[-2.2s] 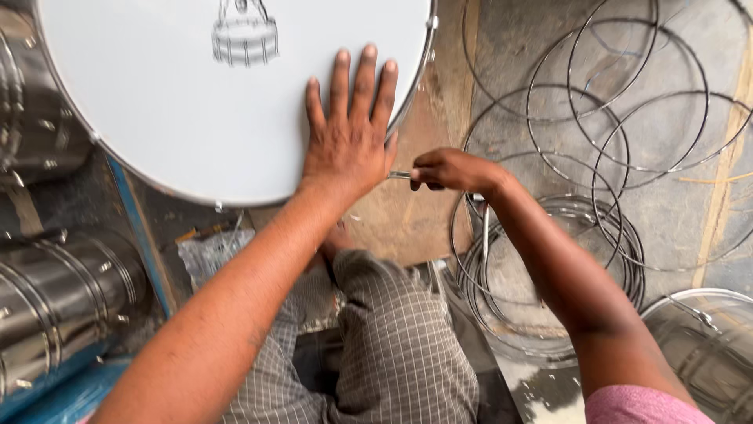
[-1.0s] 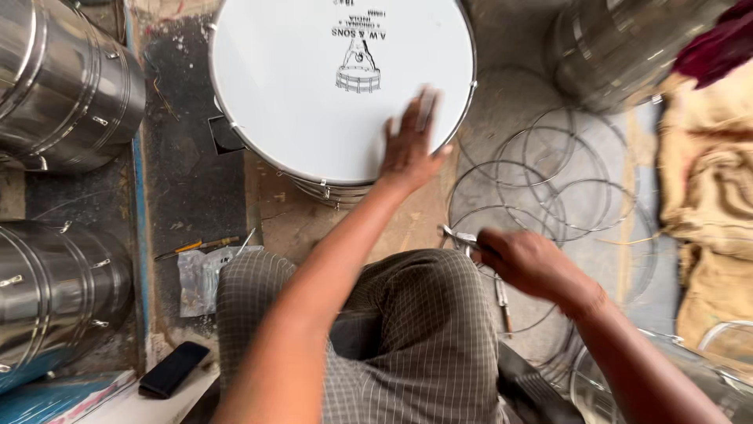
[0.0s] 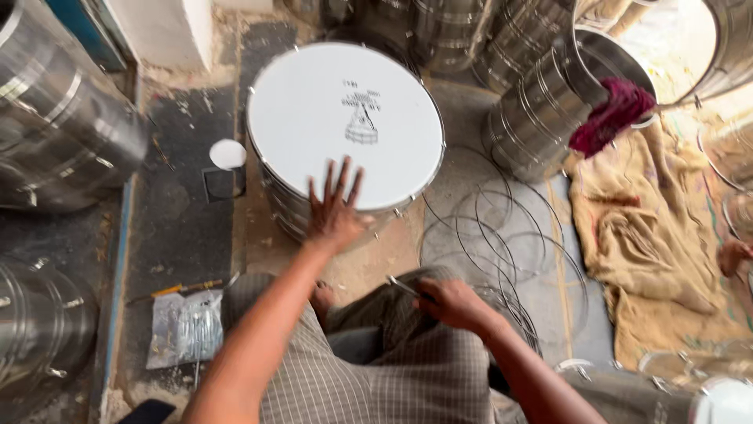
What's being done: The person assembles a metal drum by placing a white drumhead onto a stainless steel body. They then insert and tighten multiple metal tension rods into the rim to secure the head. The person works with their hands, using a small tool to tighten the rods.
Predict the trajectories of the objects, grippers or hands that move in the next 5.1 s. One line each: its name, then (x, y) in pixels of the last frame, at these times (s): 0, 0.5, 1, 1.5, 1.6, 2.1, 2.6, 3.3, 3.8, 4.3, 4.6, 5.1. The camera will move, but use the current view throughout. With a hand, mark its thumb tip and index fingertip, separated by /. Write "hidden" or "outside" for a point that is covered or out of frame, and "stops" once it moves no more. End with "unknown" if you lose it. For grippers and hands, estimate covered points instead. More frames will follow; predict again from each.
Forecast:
stainless steel drum body: (344, 147) (337, 131) (336, 139) (347, 126) (359, 128) (348, 134) (398, 154) (391, 123) (363, 145) (375, 161) stops
small metal wrench: (409, 290) (440, 274) (458, 193) (453, 153) (465, 125) (459, 177) (429, 158) (364, 120) (304, 188) (319, 185) (363, 167) (422, 199)
left hand: (372, 222)/(358, 166) (372, 225)/(372, 170) (390, 231)/(413, 208) (386, 183)/(385, 179) (386, 168)/(382, 165) (267, 133)/(247, 140) (272, 163)/(259, 172) (298, 179)/(301, 204) (282, 162)/(296, 176) (207, 181)/(207, 184) outside outside
right hand: (414, 299)/(420, 290) (433, 255)/(440, 256) (450, 184)/(450, 190) (439, 145)/(442, 152) (444, 128)/(445, 129) (460, 172)/(453, 173) (504, 131)/(503, 133) (363, 136)/(367, 134) (307, 201)/(310, 195) (327, 193)/(322, 198) (359, 177)/(361, 180) (411, 210)/(409, 211)

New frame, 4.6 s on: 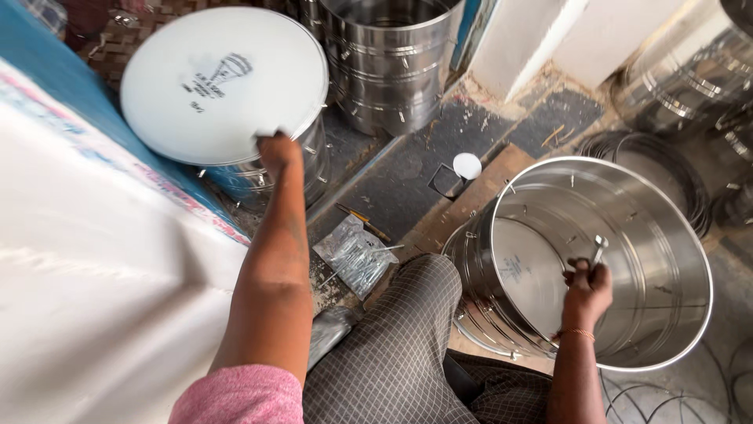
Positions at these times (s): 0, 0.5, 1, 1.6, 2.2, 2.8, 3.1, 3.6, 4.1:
small metal wrench: (595, 258) (624, 334) (627, 342) outside (719, 364) (696, 378) (698, 378) (734, 389) (553, 356)
white printed drumhead: (224, 85) (226, 68) (284, 31) (625, 170) (583, 231) (571, 243) (577, 245) (570, 225) (562, 176)
left hand: (277, 119)/(267, 129) (217, 143)/(201, 164) (252, 79)/(237, 80) (544, 168)/(541, 155) (542, 193)/(526, 183) (534, 187)/(526, 184) (527, 184)/(521, 179) (516, 179)/(507, 171) (507, 187)/(514, 178)
right hand: (582, 261)/(580, 264) (602, 331)/(597, 330) (612, 341)/(611, 335) outside (708, 353)/(698, 358) (689, 362)/(680, 361) (684, 361)/(680, 361) (728, 382)/(709, 386) (570, 379)/(575, 358)

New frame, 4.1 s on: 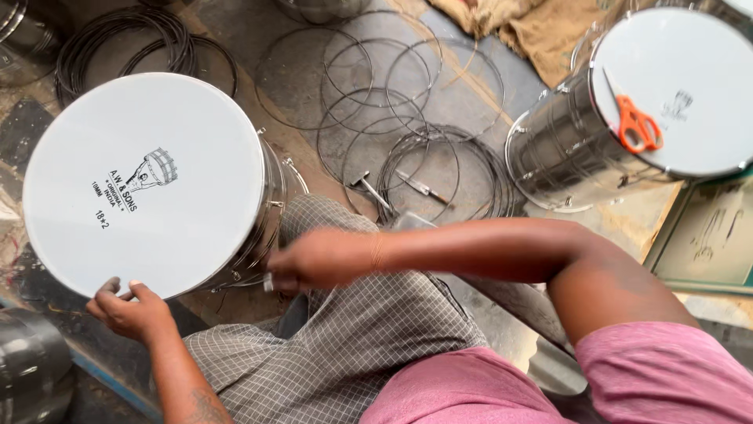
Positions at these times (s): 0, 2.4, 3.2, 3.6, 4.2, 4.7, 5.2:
white printed drumhead: (144, 186) (189, 137) stops
thin metal hoop: hidden (447, 181) (470, 131) (458, 122) (479, 83) (499, 97) (562, 25)
left hand: (136, 284)/(120, 281) (173, 268)/(168, 269) (155, 256)/(150, 255) (123, 297)/(120, 292) unknown
right hand: (293, 264)/(277, 254) (454, 235)/(458, 236) (482, 94)/(478, 96) (491, 69)/(484, 71) (480, 32)/(473, 36) (505, 87)/(504, 92) outside/(516, 5)

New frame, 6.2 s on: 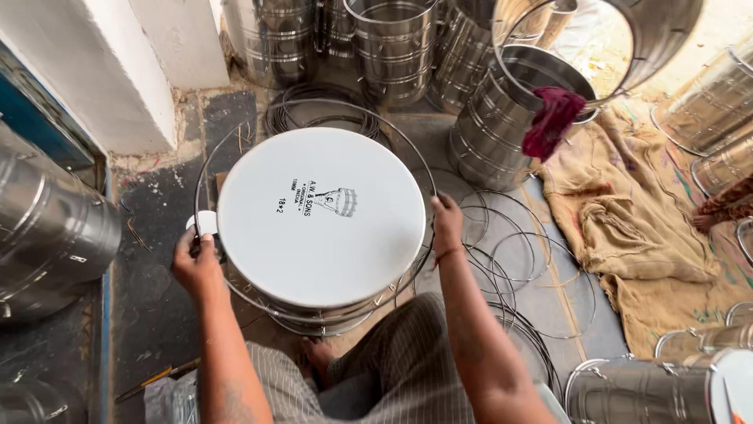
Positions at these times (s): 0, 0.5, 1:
left hand: (208, 233)/(201, 225) (219, 241)/(212, 231) (222, 245)/(215, 234)
right hand: (435, 195)/(436, 190) (422, 204)/(427, 197) (422, 202)/(426, 195)

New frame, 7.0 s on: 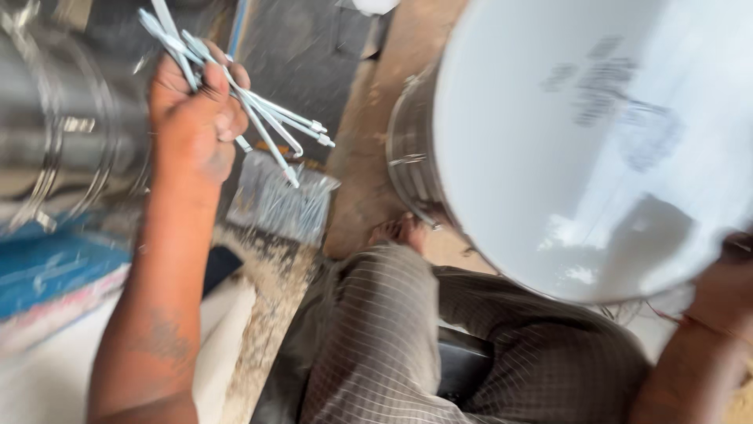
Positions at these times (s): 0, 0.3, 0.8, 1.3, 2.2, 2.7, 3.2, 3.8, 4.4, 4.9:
stainless steel drum body: hidden (549, 126) (521, 104) stops
white printed drumhead: hidden (584, 118) (593, 99) stops
thin metal hoop: hidden (581, 120) (588, 97) stops
bunch of metal tension rods: (241, 100) (512, 78) (599, 94) (645, 130) (630, 86) stops
single hooked metal tension rod: hidden hidden hidden hidden (535, 292) (548, 311) (572, 347) (556, 351) (547, 343) (593, 366)
left hand: (223, 68)/(218, 64) (515, 42)/(517, 20) (619, 64)/(607, 54) (638, 126)/(617, 124) (549, 311)/(527, 286) (555, 305)/(532, 279) (573, 352)/(540, 328) (560, 367)/(534, 341) (548, 359)/(522, 336) (604, 406)/(590, 380)

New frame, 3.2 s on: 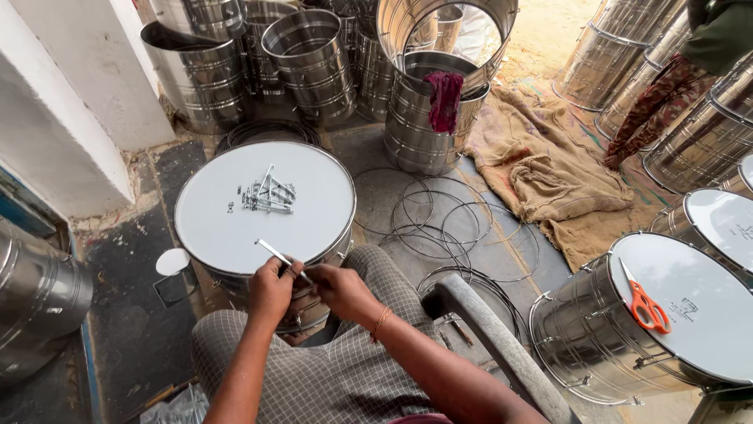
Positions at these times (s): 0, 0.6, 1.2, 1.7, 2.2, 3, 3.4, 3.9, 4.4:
single hooked metal tension rod: (286, 261) (295, 270) (294, 273) (302, 260) (304, 265) (314, 274) (332, 214) (356, 219) (354, 243)
left hand: (299, 264)/(294, 272) (309, 275)/(302, 280) (308, 278)/(300, 284) (315, 265)/(309, 265) (319, 269)/(314, 272) (304, 279)/(304, 280) (335, 224)/(325, 227) (285, 220)/(280, 226) (288, 217)/(286, 222)
right hand: (314, 288)/(306, 273) (306, 306)/(313, 291) (307, 314)/(315, 296) (318, 300)/(324, 285) (322, 301)/(320, 291) (319, 282)/(321, 273) (334, 214)/(335, 206) (354, 227)/(359, 222) (350, 249)/(354, 245)

